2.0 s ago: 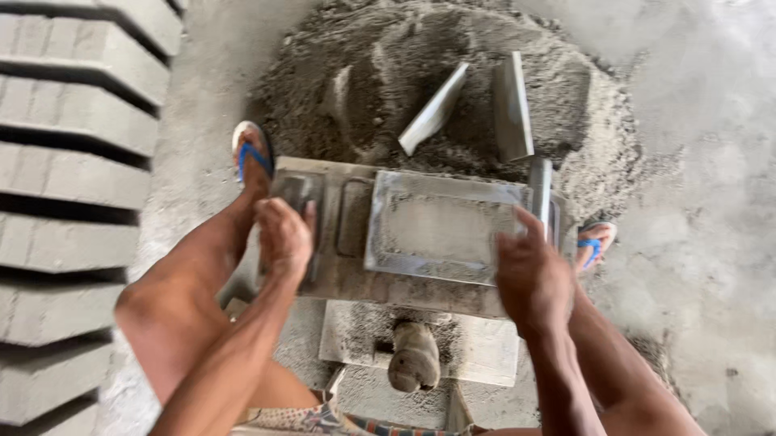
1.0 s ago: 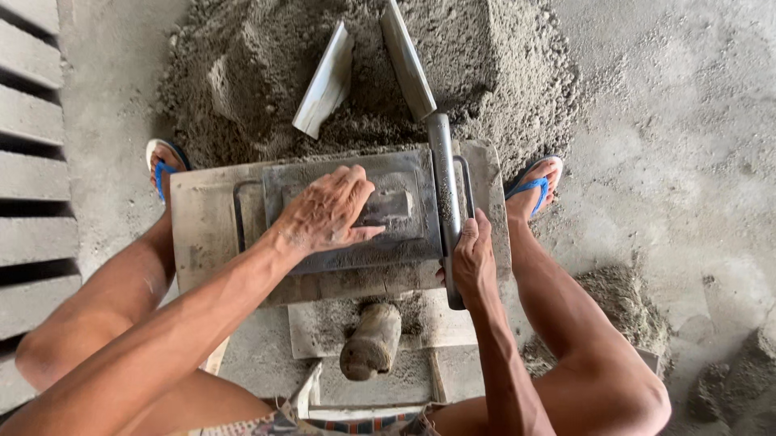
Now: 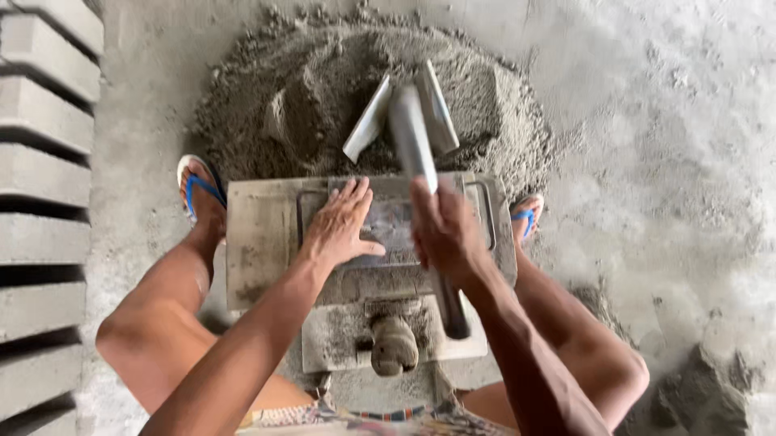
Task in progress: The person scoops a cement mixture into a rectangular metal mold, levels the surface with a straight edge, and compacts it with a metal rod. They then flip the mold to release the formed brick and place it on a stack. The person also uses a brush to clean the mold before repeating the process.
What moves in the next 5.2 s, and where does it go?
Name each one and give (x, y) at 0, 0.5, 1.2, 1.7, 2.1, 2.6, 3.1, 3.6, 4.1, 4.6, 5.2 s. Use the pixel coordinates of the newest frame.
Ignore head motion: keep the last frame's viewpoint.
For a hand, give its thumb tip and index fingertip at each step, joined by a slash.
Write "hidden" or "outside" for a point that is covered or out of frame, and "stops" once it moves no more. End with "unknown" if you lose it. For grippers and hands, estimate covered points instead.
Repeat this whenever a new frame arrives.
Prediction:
rectangular metal mold with handles: (394, 222) (394, 222) (394, 222) (394, 222) (394, 222) (394, 222) (399, 228) (406, 277) (402, 267) (418, 365) (401, 325)
metal press lid with raised grip: (388, 223) (396, 227) (391, 224) (388, 226) (391, 221) (401, 222) (401, 222) (409, 276) (403, 271) (418, 380) (402, 394)
metal rod: (429, 212) (451, 215) (423, 258) (425, 258) (424, 257) (509, 255) (497, 222) stops
fresh cement brick: hidden hidden hidden hidden hidden hidden hidden hidden hidden (418, 371) (407, 354)
left hand: (385, 261)/(369, 200) (390, 263)/(373, 204) (386, 266)/(366, 207) (387, 264)/(365, 206) (392, 260)/(372, 202) (333, 185)/(314, 178) (315, 194)/(309, 215) (316, 260)/(317, 282) (360, 188)/(345, 208) (326, 330)/(325, 361) (335, 326)/(328, 339)
right hand: (419, 185)/(410, 215) (424, 226)/(422, 250) (415, 239)/(413, 258) (416, 225)/(406, 255) (414, 228)/(412, 254) (506, 225)/(497, 245) (499, 227)/(504, 216) (467, 211)/(465, 210) (496, 286)/(489, 287) (519, 319)/(504, 339) (478, 312)/(476, 311)

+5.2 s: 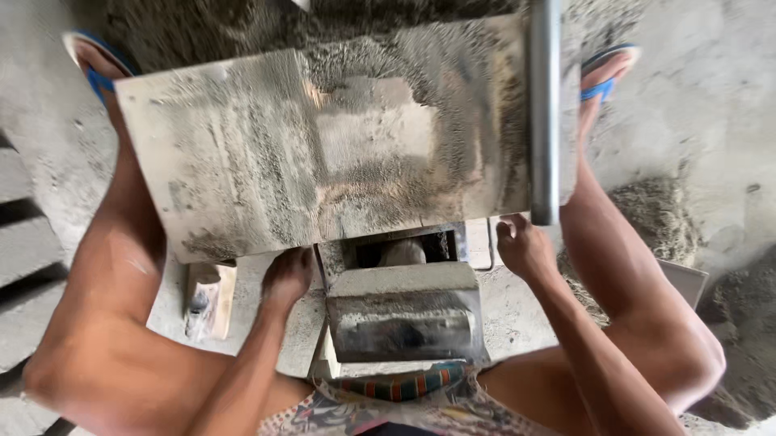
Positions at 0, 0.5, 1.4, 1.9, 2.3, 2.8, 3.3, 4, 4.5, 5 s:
metal press lid with raised grip: (403, 329) (421, 329) (190, 172) (220, 177) stops
fresh cement brick: (403, 291) (403, 291) (403, 291) (403, 291) (405, 303) (119, 96) hidden hidden hidden outside
left hand: (318, 260)/(313, 273) (440, 376)/(423, 324) (229, 179)/(175, 170) (251, 272)/(306, 271) (313, 278)/(317, 265) outside/(19, 63) unknown
right hand: (500, 230)/(497, 226) (486, 390)/(505, 348) (197, 143)/(145, 94) (508, 265)/(522, 242) (496, 274)/(456, 273) outside unknown

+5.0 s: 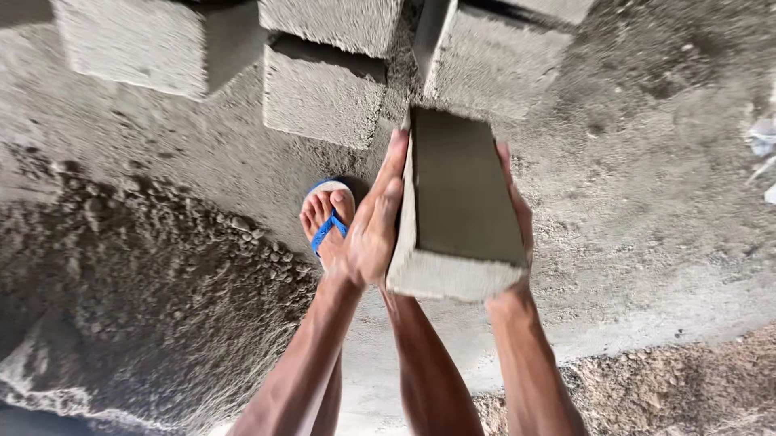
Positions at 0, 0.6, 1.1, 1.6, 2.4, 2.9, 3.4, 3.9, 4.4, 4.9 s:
fresh cement brick: (458, 203) (462, 144) (465, 150) (484, 171) (484, 171) hidden hidden hidden hidden hidden
black rectangular base plate: hidden (440, 195) (452, 193) outside hidden hidden outside outside outside outside
left hand: (395, 191)/(403, 144) (413, 158)/(406, 149) (412, 153)/(398, 127) outside unknown
right hand: (508, 194)/(500, 147) (475, 185)/(493, 147) (497, 141)/(464, 139) outside unknown

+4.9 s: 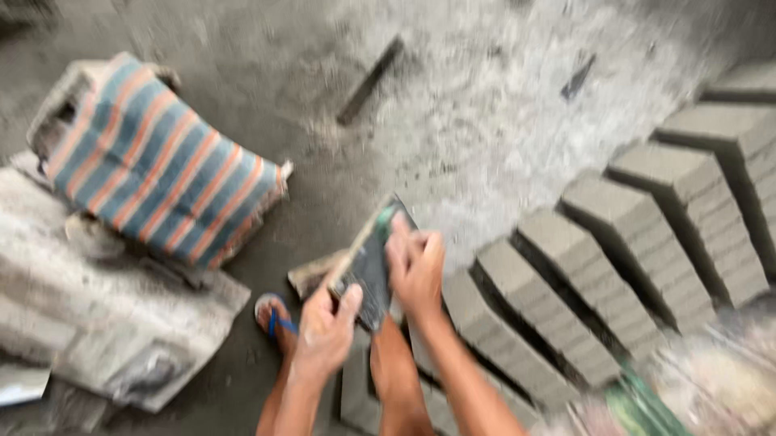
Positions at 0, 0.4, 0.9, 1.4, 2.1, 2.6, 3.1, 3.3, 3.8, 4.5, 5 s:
black rectangular base plate: (373, 260) (390, 294) (383, 262) (369, 241) outside outside outside outside outside outside outside
green scrub brush: (388, 225) (413, 220) (375, 265) (409, 203) (502, 100) (582, 11) (582, 11) (582, 11) hidden hidden hidden
left hand: (355, 297)/(353, 273) (377, 363)/(381, 335) (362, 307)/(362, 313) (362, 302)/(339, 311) outside outside outside outside outside outside outside
right hand: (401, 257)/(405, 232) (407, 259)/(402, 227) (398, 283)/(396, 254) (427, 242)/(428, 218) outside outside outside outside outside outside outside

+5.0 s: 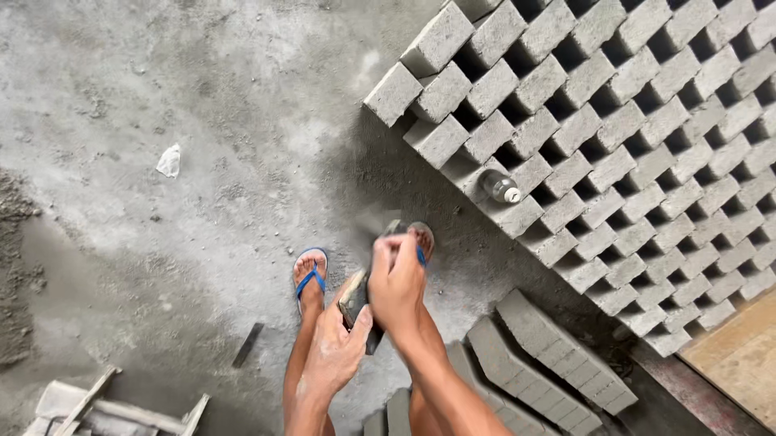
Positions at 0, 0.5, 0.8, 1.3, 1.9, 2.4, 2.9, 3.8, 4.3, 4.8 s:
black rectangular base plate: (364, 303) (376, 299) (382, 304) (360, 309) (368, 321) (371, 316) (366, 295) (404, 315) (425, 273) (424, 265)
grey cloth glove: (386, 228) (432, 236) (435, 227) (396, 243) (401, 290) (425, 212) (414, 214) (473, 216) (575, 201) (539, 165)
left hand: (370, 308)/(363, 276) (369, 323)/(361, 299) (373, 336)/(368, 313) (357, 340)/(350, 328) (345, 330)/(329, 261) (368, 347)/(346, 321) (365, 334)/(356, 335) (399, 334)/(380, 337) (413, 289)/(409, 282) (412, 287)/(401, 299)
right hand: (397, 229)/(396, 237) (425, 247)/(422, 255) (419, 239)/(416, 245) (404, 266)/(414, 255) (375, 320)/(404, 314) (418, 222)/(412, 210) (409, 238)/(405, 255) (441, 233)/(438, 224) (544, 213)/(546, 198) (497, 199)/(542, 173)

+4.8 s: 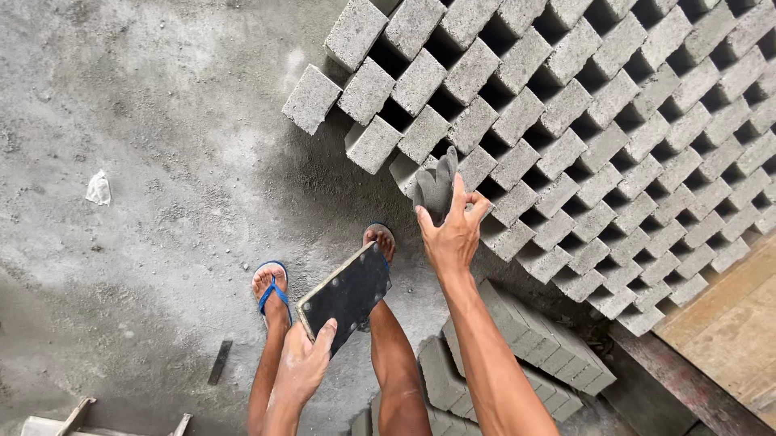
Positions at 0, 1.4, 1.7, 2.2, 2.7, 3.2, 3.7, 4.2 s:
black rectangular base plate: (346, 297) outside outside outside outside outside stops
left hand: (331, 325)/(325, 336) outside outside outside outside outside outside outside
right hand: (420, 214)/(460, 183) outside outside outside outside outside outside outside

